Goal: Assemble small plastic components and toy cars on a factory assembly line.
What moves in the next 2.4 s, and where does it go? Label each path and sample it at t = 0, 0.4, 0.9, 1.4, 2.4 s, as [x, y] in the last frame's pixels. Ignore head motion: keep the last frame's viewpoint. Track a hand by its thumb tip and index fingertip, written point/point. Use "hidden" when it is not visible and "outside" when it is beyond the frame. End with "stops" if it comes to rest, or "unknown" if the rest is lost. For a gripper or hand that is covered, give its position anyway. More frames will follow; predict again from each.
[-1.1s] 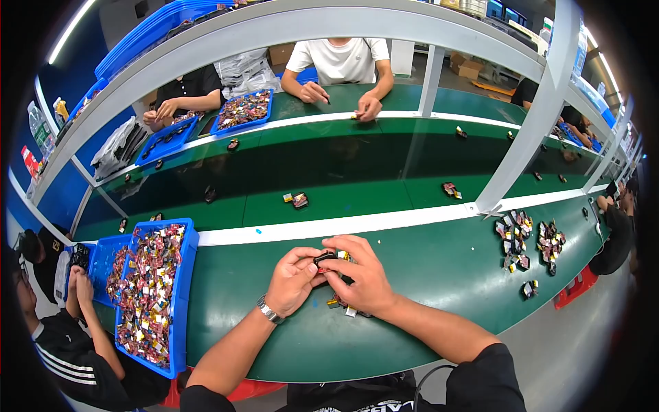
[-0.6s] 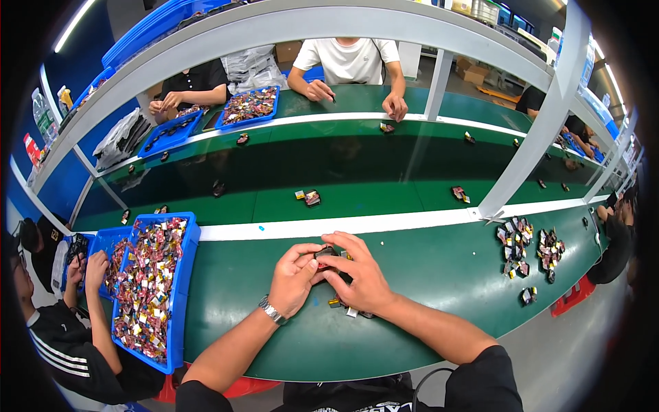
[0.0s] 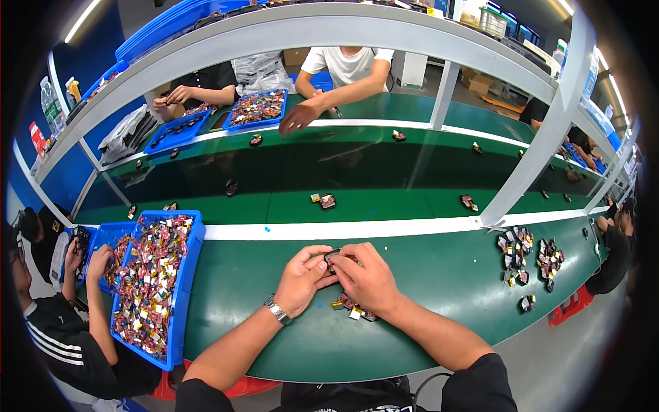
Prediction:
black plastic housing with circuit board: [332, 260] [331, 261] [330, 262] [365, 211] [397, 198]
black housing with circuit board and yellow-silver battery: [325, 201] [325, 201] [325, 201] [325, 201] [316, 280]
left hand: [326, 263]/[328, 249] [326, 263]/[330, 250] [327, 263]/[329, 251] [320, 252]/[322, 235] [323, 258]/[337, 255]
right hand: [339, 269]/[334, 259] [341, 269]/[333, 261] [343, 270]/[334, 259] [364, 217]/[366, 208] [343, 280]/[332, 251]

